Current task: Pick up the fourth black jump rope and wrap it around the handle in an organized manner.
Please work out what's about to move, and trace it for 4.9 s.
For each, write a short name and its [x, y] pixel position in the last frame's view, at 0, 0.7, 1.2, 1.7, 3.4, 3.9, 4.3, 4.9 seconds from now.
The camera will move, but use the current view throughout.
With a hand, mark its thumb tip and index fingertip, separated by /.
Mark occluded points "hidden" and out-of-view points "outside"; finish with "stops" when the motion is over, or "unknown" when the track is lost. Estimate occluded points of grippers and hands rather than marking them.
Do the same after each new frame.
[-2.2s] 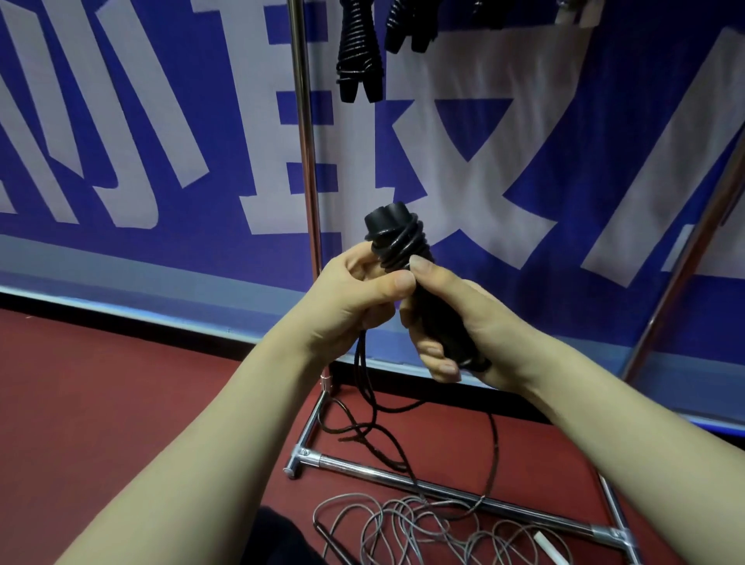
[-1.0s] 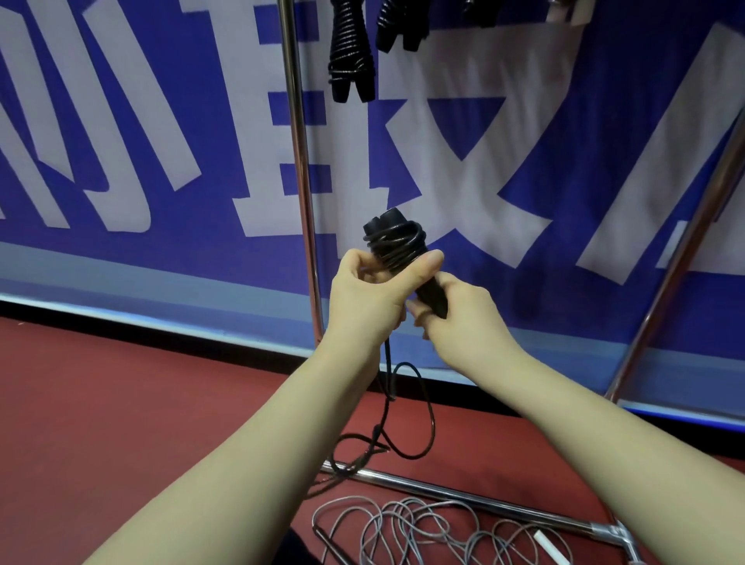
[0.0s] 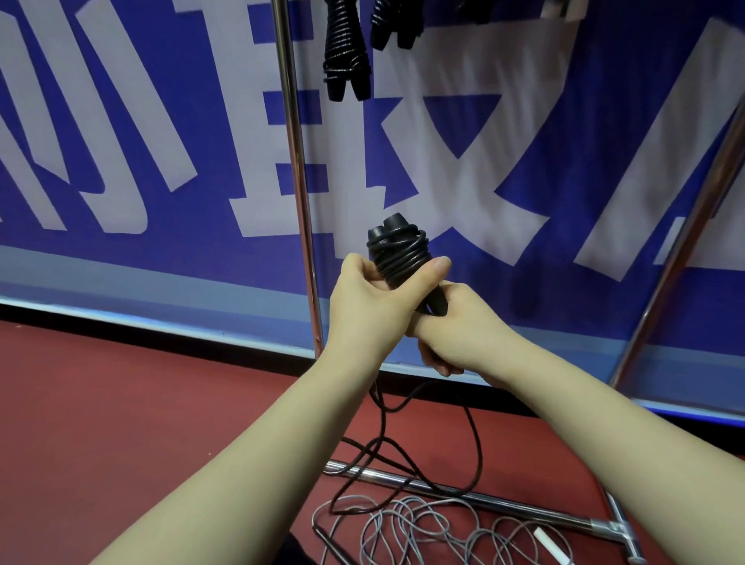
black jump rope: [410, 263] [448, 265] [450, 262] [438, 269] [420, 273] [397, 248] [401, 246] [395, 250]
left hand: [446, 259]/[396, 273] [412, 265]/[412, 272] [436, 271]/[424, 252] [416, 265]/[420, 267] [414, 277]/[436, 260] [409, 252]/[369, 252] [408, 246]/[373, 248] [405, 238]/[370, 268]
right hand: [408, 320]/[404, 320] [440, 324]/[441, 320] [452, 328]/[458, 309] [462, 336]/[451, 326] [430, 351]/[433, 372] [396, 303]/[404, 302] [401, 294]/[404, 293] [402, 293]/[417, 301]

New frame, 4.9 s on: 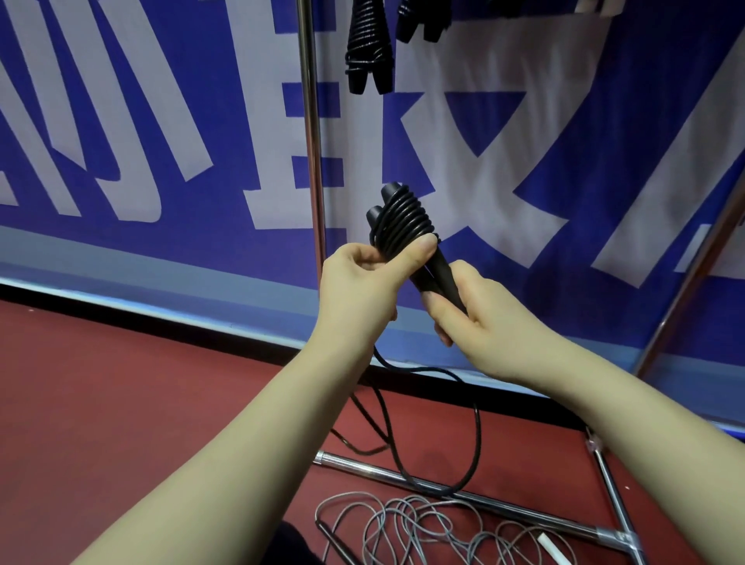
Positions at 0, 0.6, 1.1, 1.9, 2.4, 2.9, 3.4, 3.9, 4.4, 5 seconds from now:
black jump rope: [417, 247] [471, 237] [453, 251] [426, 254] [434, 238] [417, 236] [417, 241] [430, 246] [438, 255] [424, 261]
left hand: [428, 235]/[390, 264] [413, 287]/[408, 297] [405, 265]/[417, 281] [425, 239]/[402, 284] [409, 234]/[412, 247] [419, 245]/[443, 239] [423, 243]/[399, 271] [437, 248]/[412, 268] [445, 270]/[426, 256] [424, 263]/[386, 216]
right hand: [422, 292]/[436, 300] [463, 262]/[465, 275] [452, 274]/[451, 290] [429, 273]/[420, 280] [444, 259]/[413, 282] [424, 263]/[402, 293] [448, 266]/[413, 284] [416, 295]/[414, 276] [432, 302]/[436, 295] [446, 241]/[415, 301]

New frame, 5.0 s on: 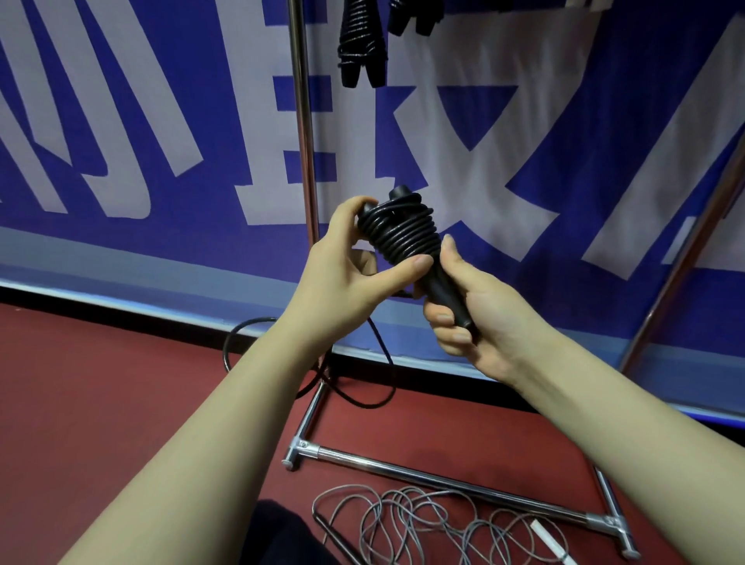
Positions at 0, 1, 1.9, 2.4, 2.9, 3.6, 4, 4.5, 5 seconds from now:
black jump rope: [419, 254] [444, 246] [570, 258] [576, 320] [443, 287] [434, 265] [423, 262] [389, 325] [395, 345]
left hand: [419, 256]/[381, 209] [420, 260]/[408, 214] [370, 423]/[358, 421] [361, 360]/[340, 382] [411, 287]/[414, 289] [433, 276]/[440, 287] [439, 286]/[446, 254] [421, 331]/[394, 336] [407, 300]/[383, 359]
right hand: [441, 234]/[410, 294] [459, 220]/[443, 283] [555, 237]/[543, 267] [553, 310]/[554, 332] [428, 280]/[448, 313] [463, 234]/[443, 307] [468, 227]/[445, 309] [444, 321]/[401, 243] [405, 376]/[409, 342]

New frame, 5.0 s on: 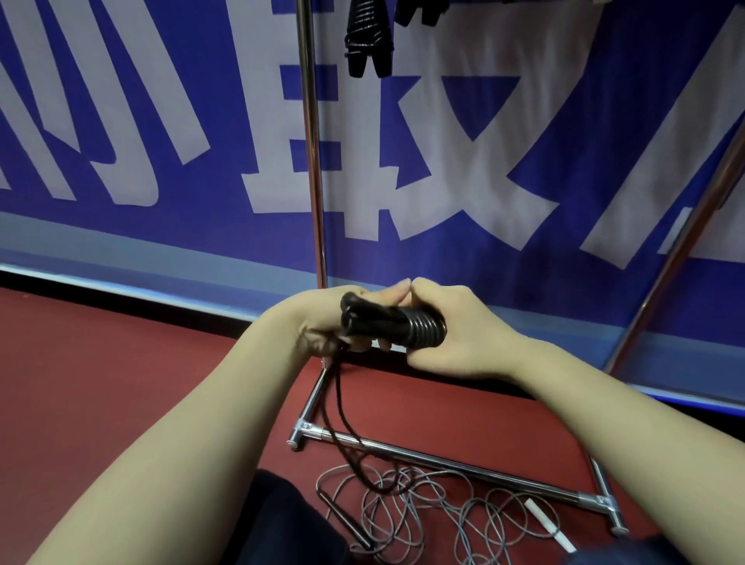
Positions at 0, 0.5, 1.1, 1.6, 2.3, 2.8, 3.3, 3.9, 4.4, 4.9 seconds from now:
black jump rope: [398, 326] [437, 269] [446, 277] [447, 274] [450, 261] [427, 260] [437, 273] [431, 267] [433, 267] [445, 260]
left hand: [410, 284]/[387, 339] [402, 277]/[406, 286] [420, 273]/[418, 289] [431, 280]/[441, 287] [433, 266]/[440, 289] [410, 246]/[406, 277] [418, 254]/[411, 281] [431, 243]/[414, 280] [415, 242]/[422, 272] [429, 259]/[416, 274]
right hand: [408, 354]/[412, 322] [430, 307]/[416, 285] [440, 317]/[417, 275] [442, 310]/[431, 268] [458, 283]/[455, 247] [425, 286]/[425, 267] [420, 308]/[438, 266] [437, 282]/[446, 253] [417, 292]/[414, 253] [427, 289]/[420, 257]

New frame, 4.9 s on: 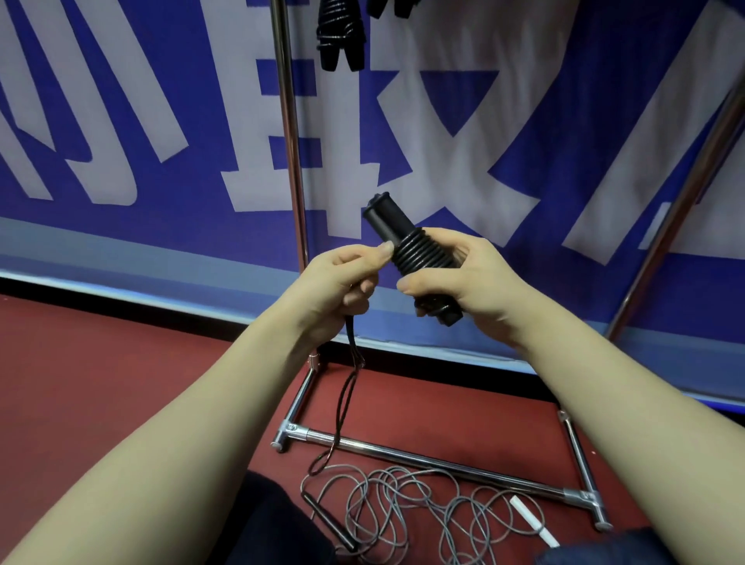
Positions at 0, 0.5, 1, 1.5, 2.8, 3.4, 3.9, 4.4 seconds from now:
black jump rope: [417, 256] [435, 255] [435, 271] [420, 271] [426, 266] [395, 282] [415, 284] [436, 272]
left hand: [401, 256]/[387, 271] [400, 272]/[393, 293] [399, 268]/[408, 284] [415, 244]/[394, 285] [398, 267]/[396, 286] [378, 249]/[373, 278] [391, 253]/[386, 291] [402, 277]/[396, 273]
right hand: [399, 286]/[391, 254] [420, 282]/[416, 264] [423, 306]/[410, 257] [417, 293]/[421, 250] [420, 292]/[411, 240] [387, 297]/[384, 249] [394, 292]/[388, 278] [416, 282]/[412, 256]

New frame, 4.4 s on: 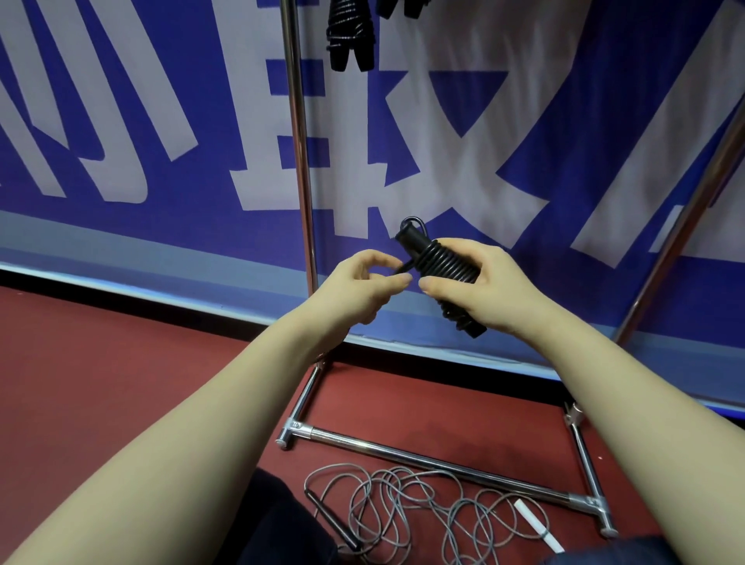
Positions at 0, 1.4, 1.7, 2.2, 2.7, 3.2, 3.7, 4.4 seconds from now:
black jump rope: [442, 273] [414, 273] [418, 268] [413, 278] [399, 268] [409, 286] [423, 284] [411, 282]
left hand: [408, 277]/[402, 273] [388, 245]/[388, 279] [389, 253]/[383, 283] [405, 248]/[401, 283] [392, 250]/[387, 266] [386, 250]/[379, 273] [402, 262]/[400, 291] [397, 259]/[379, 282]
right hand: [422, 283]/[419, 256] [402, 307]/[395, 232] [409, 304]/[402, 241] [433, 317]/[415, 248] [423, 315]/[426, 245] [385, 294]/[390, 257] [418, 304]/[415, 259] [410, 313]/[417, 251]

